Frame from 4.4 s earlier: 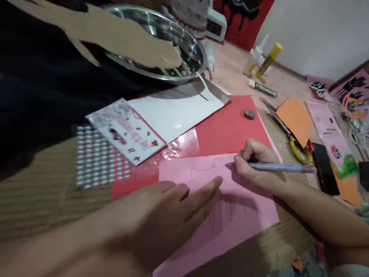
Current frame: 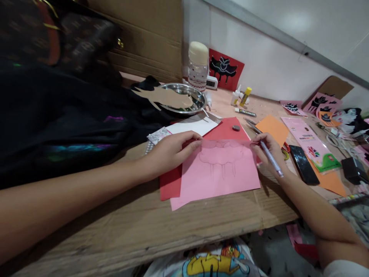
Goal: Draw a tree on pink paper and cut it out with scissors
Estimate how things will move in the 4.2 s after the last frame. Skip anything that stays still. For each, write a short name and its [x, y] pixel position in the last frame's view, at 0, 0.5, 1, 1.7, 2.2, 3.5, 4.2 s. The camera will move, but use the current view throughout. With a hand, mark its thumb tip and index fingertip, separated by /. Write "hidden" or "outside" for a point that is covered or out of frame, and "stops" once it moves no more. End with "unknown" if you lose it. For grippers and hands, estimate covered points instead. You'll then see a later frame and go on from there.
purple mechanical pencil: [270, 157] [277, 154] [278, 155] [266, 150] [261, 153] [242, 148] hidden
pink paper with pencil drawing: [221, 167] [226, 160] [224, 154] [218, 165] stops
left hand: [202, 143]/[200, 145] [200, 140]/[197, 141] [196, 136]/[193, 136] [200, 147]/[201, 136] [202, 155]/[206, 153] unknown
right hand: [251, 145]/[254, 142] [259, 138]/[263, 135] [258, 140]/[258, 140] [263, 137]/[238, 146] [238, 149]/[243, 151] [220, 153]/[230, 152] unknown

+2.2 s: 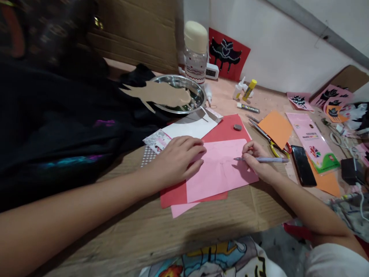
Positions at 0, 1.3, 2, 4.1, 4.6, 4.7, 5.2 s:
purple mechanical pencil: [262, 159] [244, 153] hidden [242, 146] [245, 147] [246, 148] [243, 152]
right hand: [239, 154]/[244, 155] [220, 156]/[231, 156] unknown

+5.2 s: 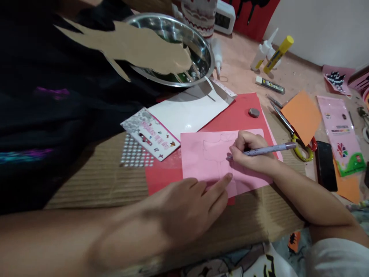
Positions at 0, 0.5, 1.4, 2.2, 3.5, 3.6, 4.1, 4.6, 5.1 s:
purple mechanical pencil: [262, 151] [263, 153] [264, 151] [273, 170] [274, 168] [274, 168] [275, 166] stops
right hand: [228, 150]/[243, 153] [230, 151]/[243, 154] [229, 151]/[244, 154] [237, 163]/[246, 164] [238, 158]/[252, 163] [238, 158]/[252, 163] [241, 155]/[254, 161] stops

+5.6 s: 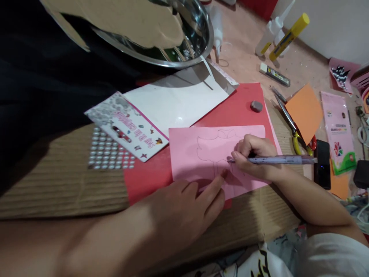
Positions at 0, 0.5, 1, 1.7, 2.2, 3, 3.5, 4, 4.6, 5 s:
purple mechanical pencil: [272, 160] [270, 159] [268, 159] [268, 158] [269, 156] [261, 157] [261, 156] stops
brown cardboard cutout template: [118, 15] [118, 15] [118, 15] [118, 15] [118, 15] [118, 15] [118, 15] outside outside [173, 6]
left hand: [207, 202]/[220, 191] [197, 204]/[221, 192] [196, 205]/[220, 192] [197, 201]/[220, 191] [195, 203]/[219, 192] [203, 198]/[213, 189] [197, 173]/[203, 166] outside outside outside
right hand: [228, 155]/[247, 157] [230, 154]/[245, 159] [228, 154]/[245, 157] [227, 154]/[245, 157] [226, 151]/[244, 154] [225, 151]/[236, 155] [228, 147]/[233, 154] stops

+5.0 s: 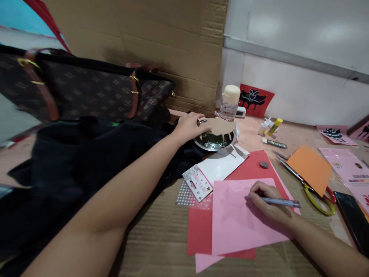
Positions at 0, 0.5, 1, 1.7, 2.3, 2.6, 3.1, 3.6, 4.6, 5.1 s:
purple mechanical pencil: [273, 201] [271, 201] [270, 201] [271, 201] [271, 201] [285, 192] [282, 190] [281, 191] [306, 206] [305, 203]
brown cardboard cutout template: [217, 126] [223, 110] [228, 107] [231, 119] [218, 109] [220, 112] [223, 116] [224, 122] [225, 120] [221, 127]
left hand: [208, 124]/[205, 117] [210, 111]/[207, 108] [217, 104]/[214, 99] [218, 118]/[216, 113] [206, 108]/[207, 104] unknown
right hand: [246, 194]/[251, 201] [246, 194]/[250, 201] [245, 195]/[248, 201] [246, 194]/[249, 200] [246, 194]/[249, 200] [257, 180]/[262, 189] [257, 177]/[262, 186] [256, 177]/[261, 188] [279, 190]/[266, 190] [278, 187]/[274, 183]

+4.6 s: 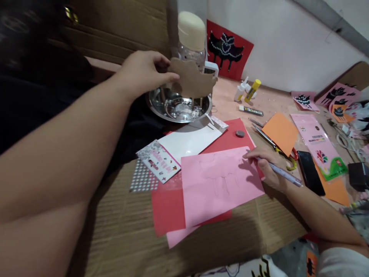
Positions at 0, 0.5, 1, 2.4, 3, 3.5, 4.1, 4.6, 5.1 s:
purple mechanical pencil: [276, 169] [275, 166] [256, 173] [251, 144] [246, 183] stops
brown cardboard cutout template: [191, 80] [186, 91] [189, 95] [179, 93] stops
left hand: [179, 81]/[169, 69] [178, 85]/[173, 74] [184, 96]/[178, 80] [233, 210]/[239, 192] [232, 212]/[235, 202] [233, 213]/[237, 200] [231, 210]/[237, 197] [229, 209]/[236, 197] [234, 208]/[236, 197]
right hand: [253, 158]/[241, 159] [253, 154]/[248, 151] [229, 167]/[235, 170] [236, 136]/[236, 137] [225, 170]/[236, 180] [238, 171]/[229, 177] [226, 173]/[237, 177] [226, 176]/[235, 180] [231, 178]/[232, 179]

